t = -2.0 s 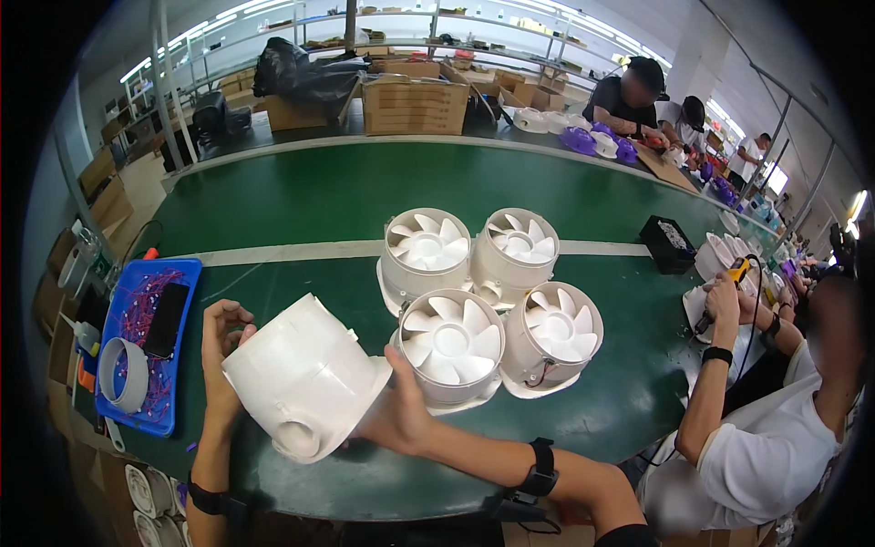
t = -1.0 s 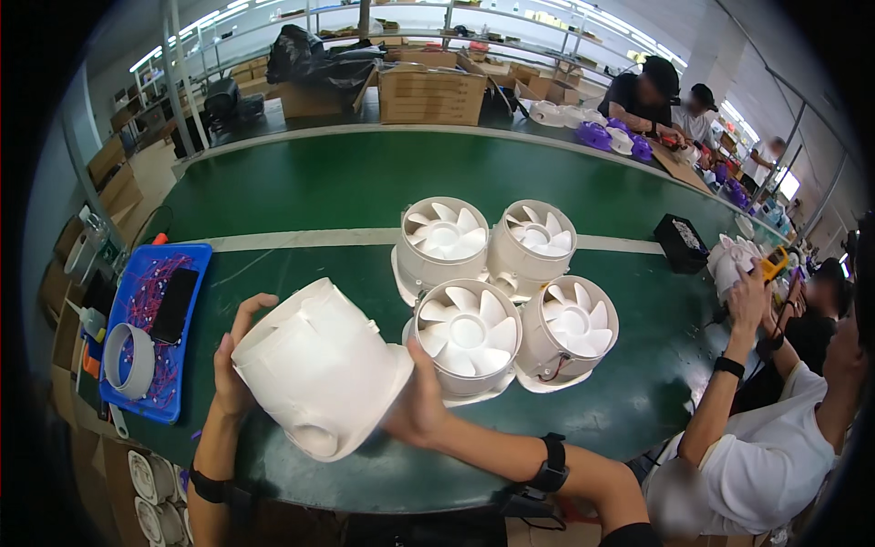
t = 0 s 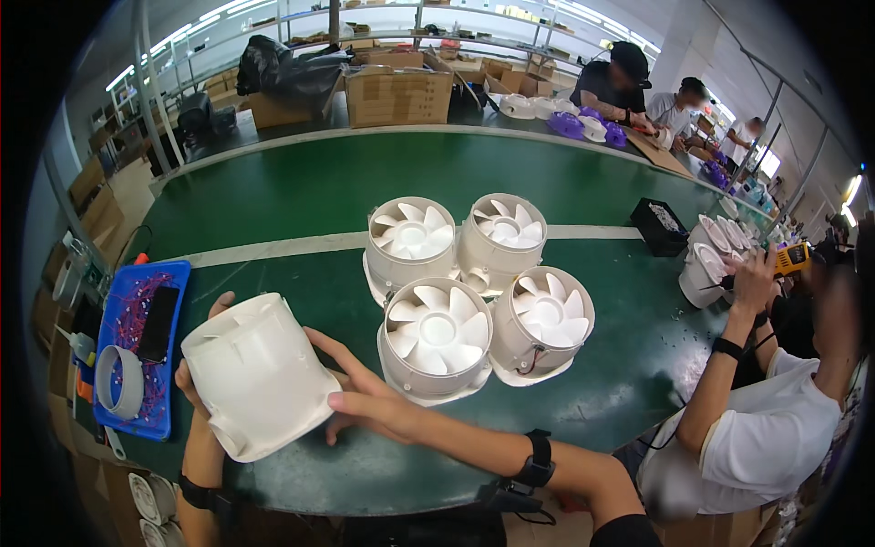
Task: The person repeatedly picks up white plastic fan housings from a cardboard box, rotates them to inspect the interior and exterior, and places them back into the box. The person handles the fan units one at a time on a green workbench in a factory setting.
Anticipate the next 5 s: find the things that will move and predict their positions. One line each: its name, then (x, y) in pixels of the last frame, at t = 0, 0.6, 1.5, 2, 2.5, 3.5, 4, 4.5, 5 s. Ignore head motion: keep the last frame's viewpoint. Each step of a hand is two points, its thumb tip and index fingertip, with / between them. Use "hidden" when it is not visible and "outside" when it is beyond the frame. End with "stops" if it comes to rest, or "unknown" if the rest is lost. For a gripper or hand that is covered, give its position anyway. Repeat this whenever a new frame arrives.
white plastic fan housing: (260, 375) (232, 329) (284, 345) (283, 342) (278, 335) (306, 338) (305, 333) (301, 330) (282, 312)
left hand: (176, 361)/(237, 296) (167, 343)/(199, 305) (212, 349)/(236, 295) (205, 346)/(244, 319) (204, 342)/(254, 318) (258, 381)/(258, 295) (253, 378)/(249, 306) (285, 418)/(241, 303) (249, 397)/(234, 297)
right hand: (331, 388)/(308, 335) (306, 421)/(325, 314) (306, 423)/(341, 307) (363, 356)/(312, 359) (358, 336)/(334, 323) (389, 337)/(338, 331) (375, 335)/(343, 320) (384, 322)/(321, 343) (379, 324)/(328, 329)

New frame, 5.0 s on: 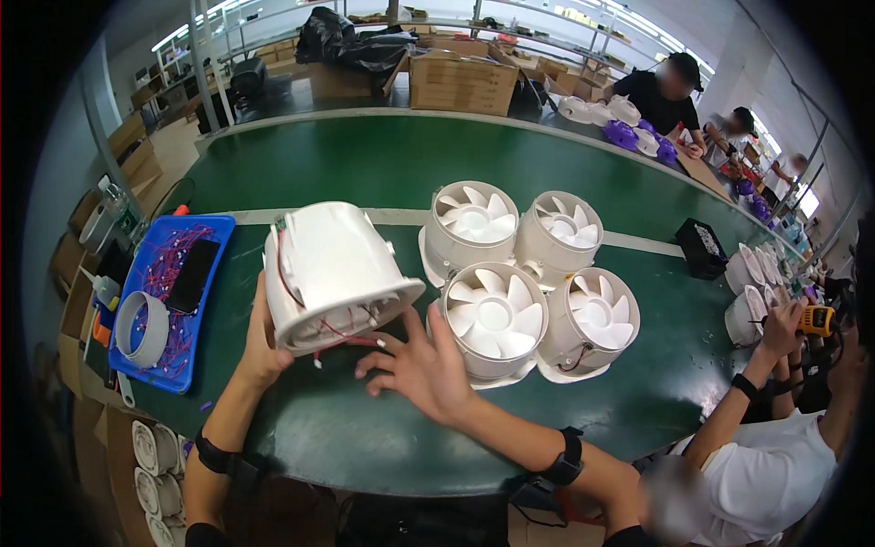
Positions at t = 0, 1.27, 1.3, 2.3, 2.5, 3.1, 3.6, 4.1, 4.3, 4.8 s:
white plastic fan housing: (335, 278) (338, 333) (339, 334) (341, 320) (337, 315) (339, 297) (355, 287) (331, 289) (328, 287) (316, 303)
left hand: (291, 358)/(282, 257) (267, 355)/(286, 245) (267, 356)/(286, 245) (279, 307)/(308, 264) (282, 294)/(305, 265) (281, 280)/(293, 267) (291, 301)/(288, 244) (268, 277)/(313, 273) (259, 275)/(303, 267) (232, 314)/(270, 290)
right hand: (435, 302)/(378, 301) (427, 310)/(363, 315) (426, 310)/(362, 314) (407, 325)/(366, 330) (413, 331)/(363, 338) (371, 363)/(415, 276) (434, 316)/(395, 302) (417, 308)/(382, 381) (409, 310)/(378, 380) (394, 316)/(366, 327)

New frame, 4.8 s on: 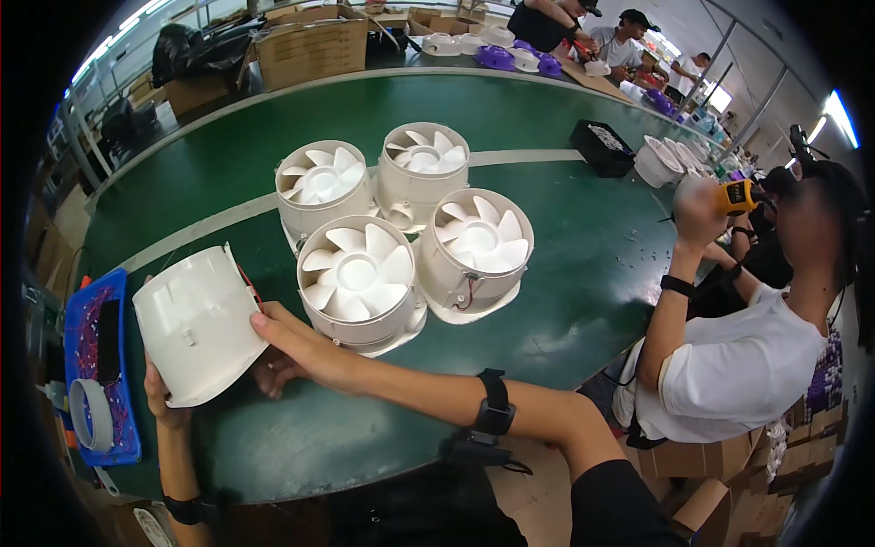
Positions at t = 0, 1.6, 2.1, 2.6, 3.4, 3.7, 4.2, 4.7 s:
left hand: (142, 366)/(165, 329) (139, 351)/(168, 321) (150, 374)/(169, 296) (146, 344)/(173, 290) (147, 370)/(156, 295) (141, 349)/(167, 321) (142, 347)/(170, 317) (141, 327)/(167, 306)
right hand: (258, 313)/(248, 332) (248, 330)/(243, 323) (254, 343)/(246, 321) (265, 341)/(248, 322) (246, 336)/(244, 308) (254, 334)/(240, 307) (250, 337)/(238, 304) (249, 362)/(240, 312)

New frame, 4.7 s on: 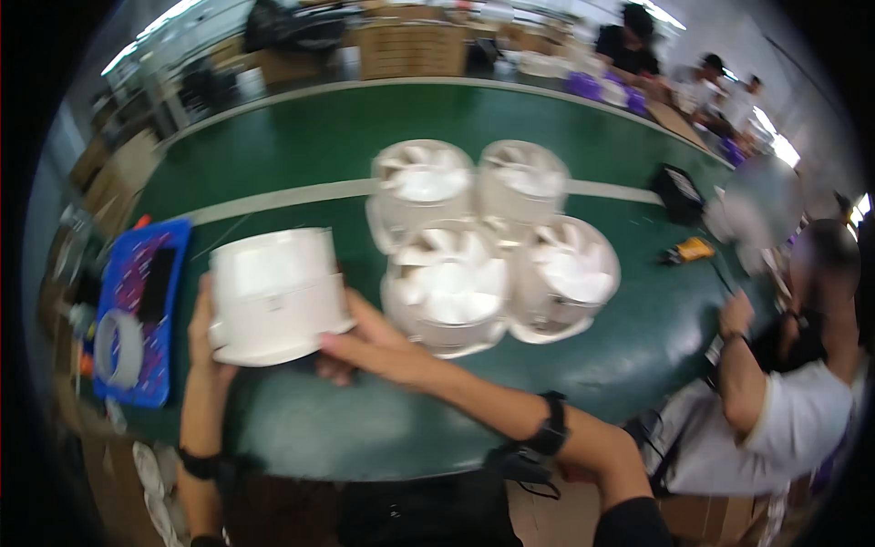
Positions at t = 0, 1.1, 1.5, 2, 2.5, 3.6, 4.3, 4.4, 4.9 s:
white plastic fan housing: (279, 297) (232, 250) (286, 262) (293, 209) stops
white plastic fan housing: outside outside outside outside outside outside (171, 408) (199, 362) (307, 306)
left hand: (203, 278)/(234, 264) (163, 281)/(210, 239) (291, 295)/(235, 231) (277, 346)/(275, 330) (185, 525)/(160, 517) outside (109, 397)/(128, 374) (137, 358)/(162, 334) (266, 283)/(273, 251)
right hand: (321, 338)/(316, 287) (325, 373)/(306, 331) (327, 390)/(314, 380) (340, 375)/(333, 373) (335, 367)/(361, 379) (327, 372)/(350, 382) (324, 402)/(300, 315) (326, 425)/(300, 300) (339, 394)/(353, 268)

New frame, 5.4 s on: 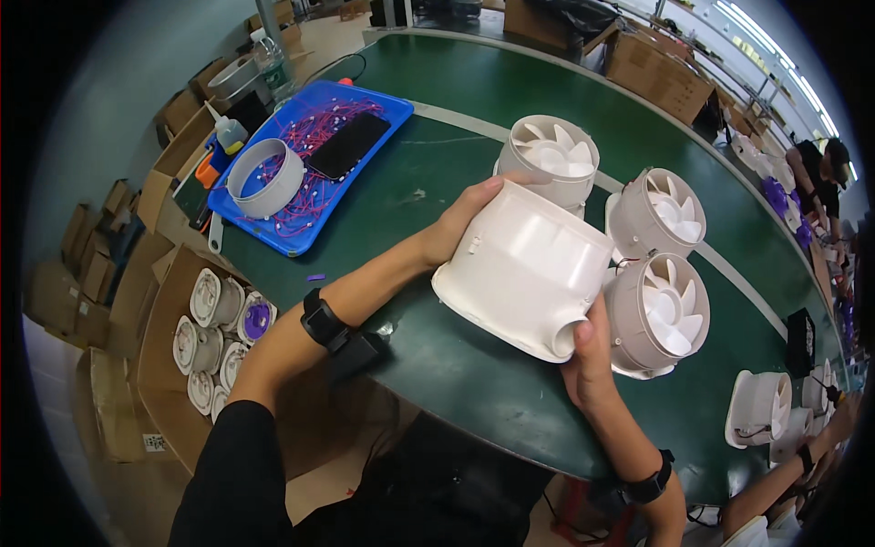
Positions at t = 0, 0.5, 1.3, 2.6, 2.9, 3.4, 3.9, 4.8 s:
white plastic fan housing: (525, 268) (532, 270) (520, 261) (527, 255) (526, 255) (528, 253) (531, 233) (545, 258)
left hand: (498, 173)/(546, 181) (493, 185)/(540, 188) (473, 185)/(523, 168) (489, 175)/(529, 168) (490, 177)/(529, 168) (474, 164)/(533, 166) (468, 172)/(518, 181) (505, 228)/(526, 168)
right hand: (581, 324)/(571, 259) (614, 309)/(565, 269) (643, 302)/(589, 251) (535, 339)/(601, 247) (534, 337)/(600, 248) (571, 343)/(598, 249) (638, 299)/(559, 265) (589, 337)/(622, 247)

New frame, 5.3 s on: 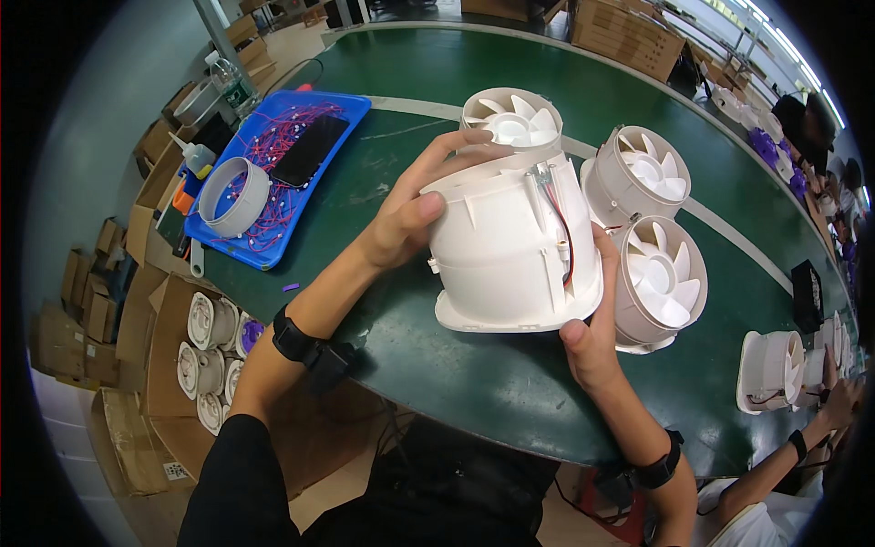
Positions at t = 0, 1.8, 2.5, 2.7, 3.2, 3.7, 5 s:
white plastic fan housing: (514, 242) (489, 257) (509, 230) (497, 208) (515, 238) (516, 240) (523, 240)
left hand: (432, 199)/(489, 135) (408, 178)/(503, 167) (425, 175)/(487, 156) (419, 161)/(468, 132) (471, 212)/(475, 129) (466, 215)/(481, 124) (447, 215)/(496, 143)
right hand: (565, 328)/(590, 220) (623, 272)/(501, 280) (628, 264)/(513, 258) (625, 256)/(570, 220) (588, 313)/(598, 221) (586, 322)/(593, 223) (631, 304)/(562, 243)

